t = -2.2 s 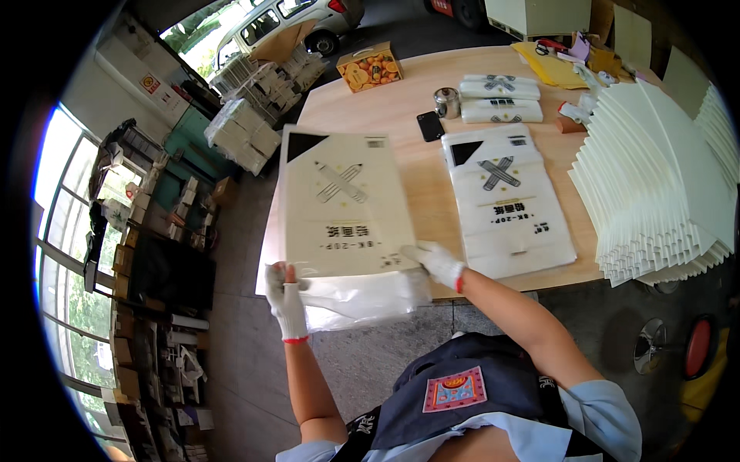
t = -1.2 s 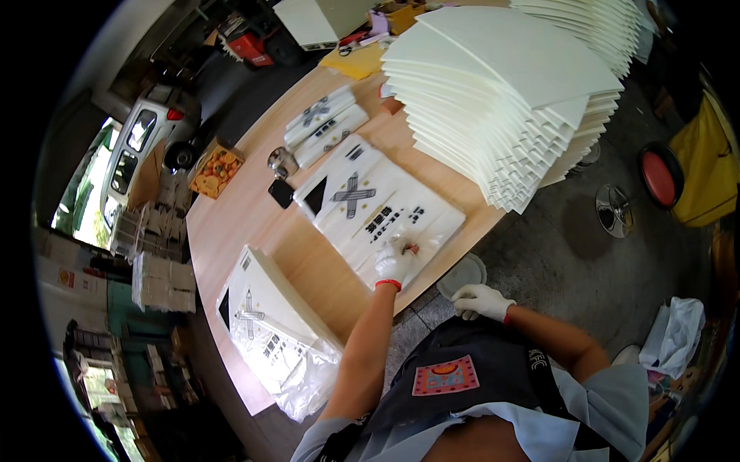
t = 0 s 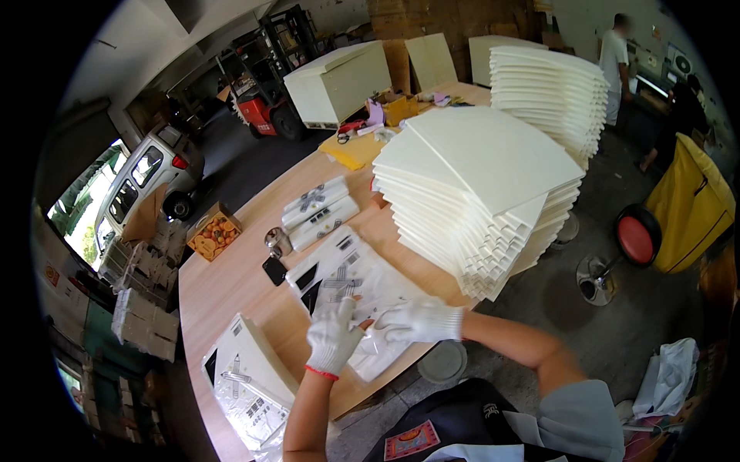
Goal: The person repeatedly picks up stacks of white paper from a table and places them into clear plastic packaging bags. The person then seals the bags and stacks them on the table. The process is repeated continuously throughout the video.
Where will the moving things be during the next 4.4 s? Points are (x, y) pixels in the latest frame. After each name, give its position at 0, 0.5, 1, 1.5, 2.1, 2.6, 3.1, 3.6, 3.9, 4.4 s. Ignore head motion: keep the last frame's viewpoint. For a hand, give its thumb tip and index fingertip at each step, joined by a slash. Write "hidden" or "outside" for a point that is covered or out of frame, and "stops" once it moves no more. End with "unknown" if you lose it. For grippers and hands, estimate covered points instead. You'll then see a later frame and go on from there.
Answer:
clear printed plastic bag: (353, 303) (328, 317) (328, 317) (328, 317) (329, 313) (356, 326) (377, 368) (387, 337) (337, 355) (246, 397)
stack of white paper: (491, 152) (490, 146) (453, 257) (424, 340) (393, 320) (391, 351) (383, 370) (385, 331) (335, 351) (243, 390)
left hand: (368, 319)/(356, 296) (438, 230)/(447, 225) (404, 294)/(396, 266) (349, 343)/(328, 319) (436, 356)/(444, 345) (380, 377)/(380, 373) (400, 455)/(392, 453) (370, 419)/(369, 419) (334, 414)/(335, 413) (267, 458)/(272, 455)
right hand: (392, 336)/(385, 326) (500, 206)/(504, 196) (515, 261)/(504, 234) (469, 367)/(474, 354) (399, 349)/(393, 335) (431, 329)/(436, 324) (473, 407)/(486, 401) (469, 352)/(474, 353) (403, 382)/(399, 385) (312, 423)/(316, 421)

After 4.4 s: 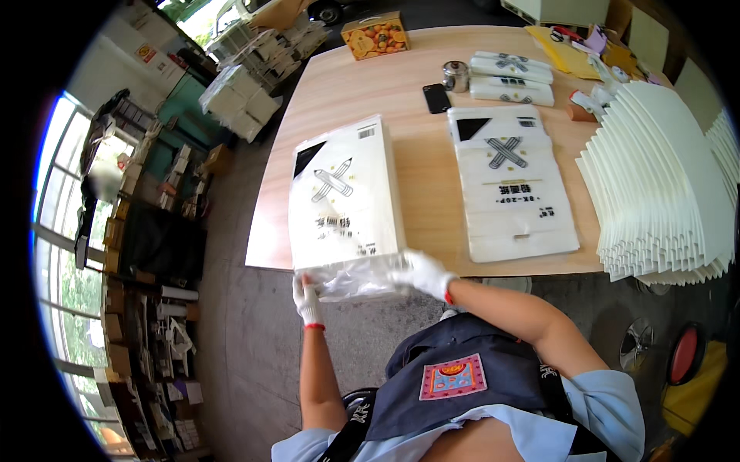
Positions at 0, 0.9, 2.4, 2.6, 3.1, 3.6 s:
clear printed plastic bag: (343, 206) (360, 207) stops
clear printed plastic bag: (511, 181) (521, 181) (535, 204) (539, 207) (586, 246) (593, 260)
stack of white paper: (682, 162) (682, 162) (682, 162) (682, 162) (687, 164) (656, 210)
left hand: (303, 277)/(310, 276) (510, 223)/(511, 224) (563, 231)/(566, 228) (575, 230)/(578, 227) (616, 215)/(615, 214) (633, 183)/(633, 187)
right hand: (388, 269)/(391, 268) (528, 273)/(521, 275) (511, 219)/(508, 214) (540, 252)/(541, 243) (696, 261)/(703, 238) (632, 293)/(646, 267)

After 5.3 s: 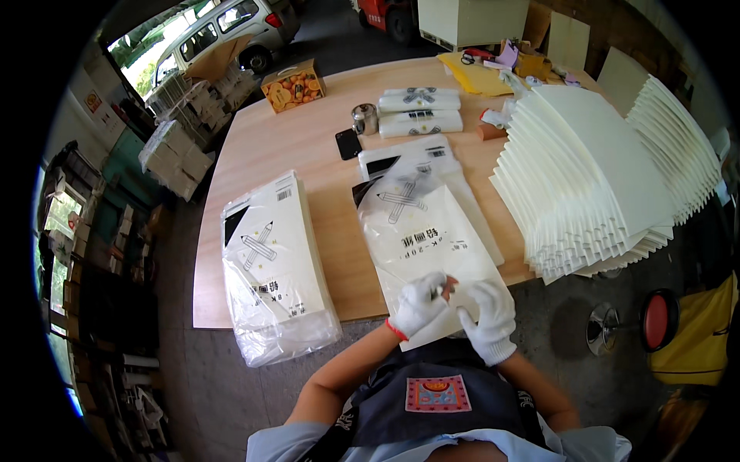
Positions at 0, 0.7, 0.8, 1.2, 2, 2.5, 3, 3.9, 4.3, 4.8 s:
clear printed plastic bag: (419, 229) (433, 278) (437, 267) (432, 256) (255, 270) (260, 260) (284, 258) stops
stack of white paper: (437, 266) (434, 281) (438, 269) (431, 249) (257, 261) (261, 250) (280, 249) stops
clear printed plastic bag: (424, 189) (424, 189) (424, 189) (424, 189) (424, 189) (424, 189) (429, 211) (430, 193) (443, 212) (454, 213)
left hand: (454, 297)/(459, 286) (400, 370)/(396, 364) (398, 351)/(394, 345) (383, 321)/(381, 322) (256, 327)/(238, 319) (273, 299)/(258, 285) (447, 262)/(445, 260) (441, 211)/(444, 203) (435, 234)/(432, 200) (562, 225)/(562, 206)
right hand: (463, 300)/(471, 279) (481, 366)/(488, 364) (484, 343)/(491, 343) (496, 304)/(492, 309) (325, 293)/(345, 290) (336, 326)/(349, 321) (429, 329)/(433, 332) (441, 234)/(440, 237) (460, 263)/(458, 254) (628, 230)/(634, 224)

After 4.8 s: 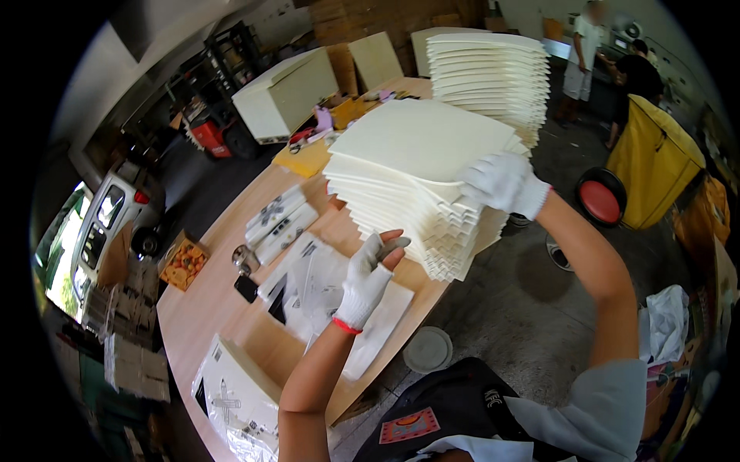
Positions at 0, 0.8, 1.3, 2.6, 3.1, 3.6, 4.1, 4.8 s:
clear printed plastic bag: (324, 295) (324, 295) (314, 314) (356, 348) (366, 337) (379, 335) (248, 384) (244, 411)
stack of white paper: (428, 141) (412, 234) (396, 330) (369, 356) (362, 329) (377, 328) (246, 374) (240, 406)
left hand: (399, 249)/(396, 231) (445, 337)/(407, 292) (357, 336)/(354, 324) (364, 419)/(364, 424) (388, 432)/(380, 432) (377, 394)/(384, 394) outside (288, 425)/(277, 423)
right hand: (467, 194)/(470, 182) (429, 311)/(424, 285) (423, 332)/(425, 327) (444, 358)/(452, 354) (470, 360)/(480, 359) (445, 317)/(440, 319) (346, 371)/(336, 364) (353, 435)/(354, 433)

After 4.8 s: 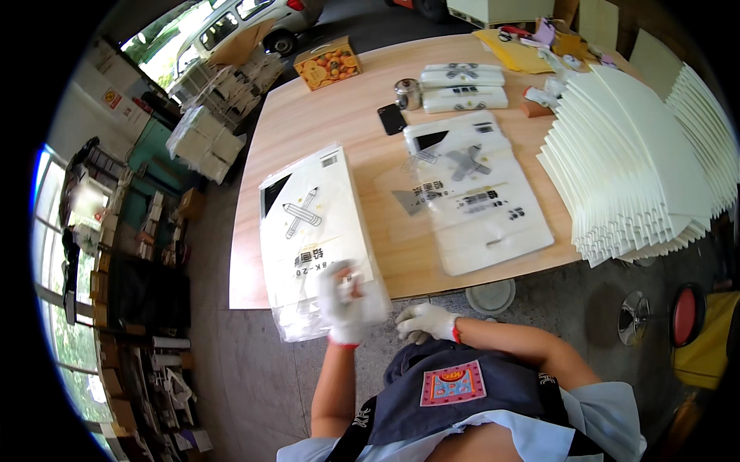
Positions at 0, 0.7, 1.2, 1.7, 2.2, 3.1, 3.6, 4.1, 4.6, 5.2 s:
clear printed plastic bag: (445, 196) (463, 216) (499, 216) (505, 202) (540, 212) (530, 192) (463, 191) (488, 193) (483, 222) (485, 237)
stack of white paper: (657, 139) (657, 139) (657, 139) (657, 139) (663, 143) (629, 170) (536, 256) (503, 208) (485, 255) (486, 224)
left hand: (354, 276)/(346, 268) (444, 224)/(444, 224) (463, 191)/(467, 182) (528, 216)/(538, 198) (573, 198)/(577, 189) (574, 261)/(596, 203) (518, 263)/(533, 228) (530, 264)/(547, 250) (432, 300)/(429, 300) (425, 334)/(419, 330)
right hand: (400, 323)/(399, 320) (477, 250)/(470, 252) (523, 256)/(528, 265) (490, 226)/(486, 220) (664, 205)/(672, 201) (590, 231)/(598, 214) (546, 268)/(551, 264) (494, 250)/(497, 236) (532, 279)/(536, 273) (539, 322)/(544, 325)

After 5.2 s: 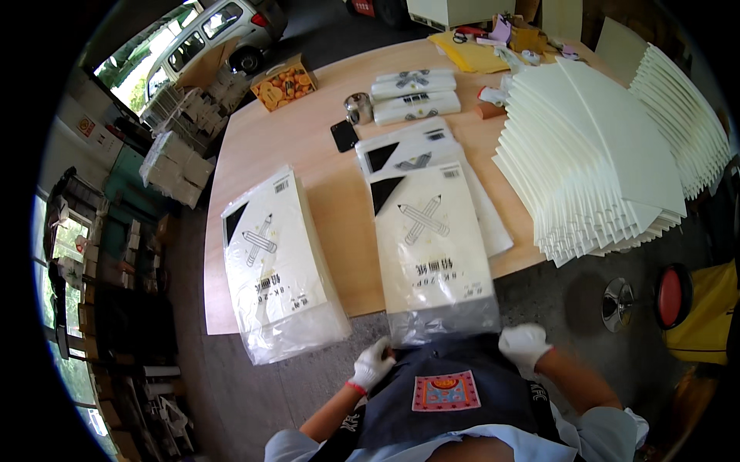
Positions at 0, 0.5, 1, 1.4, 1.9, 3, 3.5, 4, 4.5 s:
clear printed plastic bag: (432, 252) (351, 261) (257, 266) (287, 277) stops
stack of white paper: (431, 239) (351, 247) (257, 253) (281, 264) stops
clear printed plastic bag: (414, 156) (414, 156) (414, 156) (414, 156) (440, 196) (480, 232) stops
stack of white paper: (624, 133) (624, 133) (624, 133) (624, 133) (624, 133) (637, 143) (579, 205) (591, 221) (485, 283)
left hand: (392, 348)/(385, 345) (340, 324)/(336, 317) (264, 348)/(265, 342) (438, 275)/(434, 270) (442, 227)/(440, 229) (498, 194)/(494, 163) (511, 191)/(524, 178) (520, 331)/(534, 279) (450, 244)/(457, 218)
right hand: (506, 328)/(512, 330) (416, 296)/(410, 299) (336, 325)/(338, 316) (445, 319)/(445, 315) (452, 231)/(443, 236) (616, 194)/(624, 186) (626, 257)/(644, 222) (551, 287)/(558, 271) (512, 321)/(520, 318)

